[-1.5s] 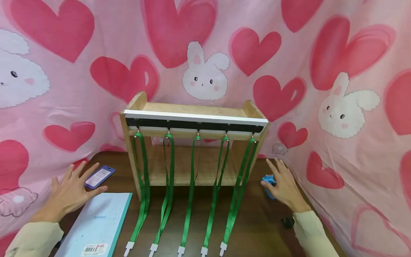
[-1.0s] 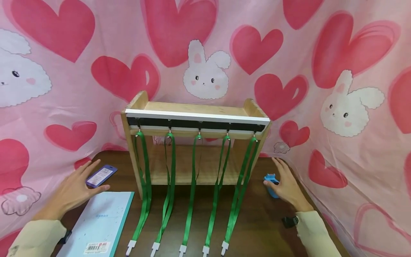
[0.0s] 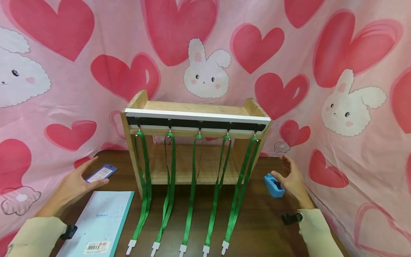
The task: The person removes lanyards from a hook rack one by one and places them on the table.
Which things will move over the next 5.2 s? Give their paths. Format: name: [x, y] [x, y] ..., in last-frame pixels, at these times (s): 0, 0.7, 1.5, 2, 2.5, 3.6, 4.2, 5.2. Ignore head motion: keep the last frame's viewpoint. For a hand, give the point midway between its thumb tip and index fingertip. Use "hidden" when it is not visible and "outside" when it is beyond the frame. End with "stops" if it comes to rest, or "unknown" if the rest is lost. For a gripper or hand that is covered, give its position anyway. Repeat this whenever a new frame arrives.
left hand: [99, 169] [103, 166] [108, 160] [114, 157] [120, 154] [132, 150] stops
right hand: [278, 165] [282, 162] [282, 160] [280, 158] [277, 156] [269, 150] [262, 148] [253, 146]

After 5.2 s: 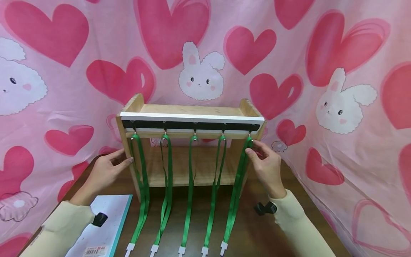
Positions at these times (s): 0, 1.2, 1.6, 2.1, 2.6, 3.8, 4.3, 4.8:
green lanyard with white clip: [236, 193] [237, 194] [237, 194] [237, 195] [240, 195] [240, 202] [237, 204] [236, 208]
right hand: [248, 146] [245, 141] [244, 142] [245, 143] [247, 146] [254, 164] [254, 177] [254, 193]

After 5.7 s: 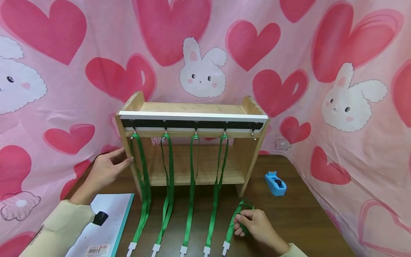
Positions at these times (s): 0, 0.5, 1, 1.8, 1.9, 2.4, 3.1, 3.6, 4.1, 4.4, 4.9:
right hand: [235, 224] [234, 209] [238, 205] [241, 205] [241, 204] [243, 202] [249, 182] [251, 160] [243, 150] [236, 146] [228, 142]

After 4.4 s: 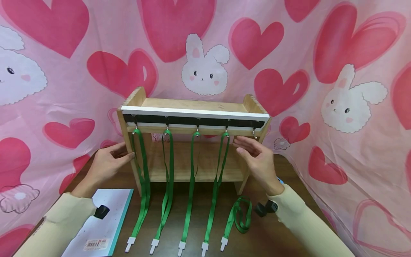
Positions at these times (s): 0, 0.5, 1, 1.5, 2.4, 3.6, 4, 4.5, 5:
green lanyard with white clip: [216, 189] [216, 189] [215, 190] [215, 190] [215, 191] [217, 196] [216, 198] [215, 201] [213, 206]
right hand: [237, 144] [229, 140] [226, 138] [218, 139] [219, 138] [223, 148] [222, 157] [216, 169] [213, 178]

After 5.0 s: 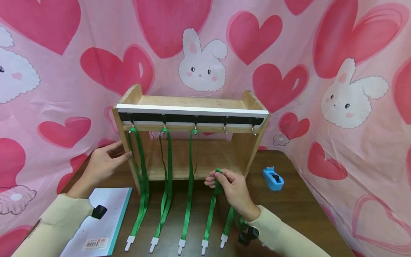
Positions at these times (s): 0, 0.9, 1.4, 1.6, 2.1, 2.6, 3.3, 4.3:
green lanyard with white clip: [213, 204] [211, 216] stops
right hand: [212, 176] [208, 197] [203, 201] [201, 203] [204, 197] [206, 198] stops

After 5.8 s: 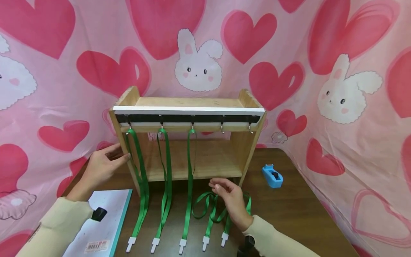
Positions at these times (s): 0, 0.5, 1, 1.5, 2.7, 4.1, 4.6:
right hand: [213, 184] [219, 160] [210, 146] [201, 140] [186, 135] [188, 136] [184, 148]

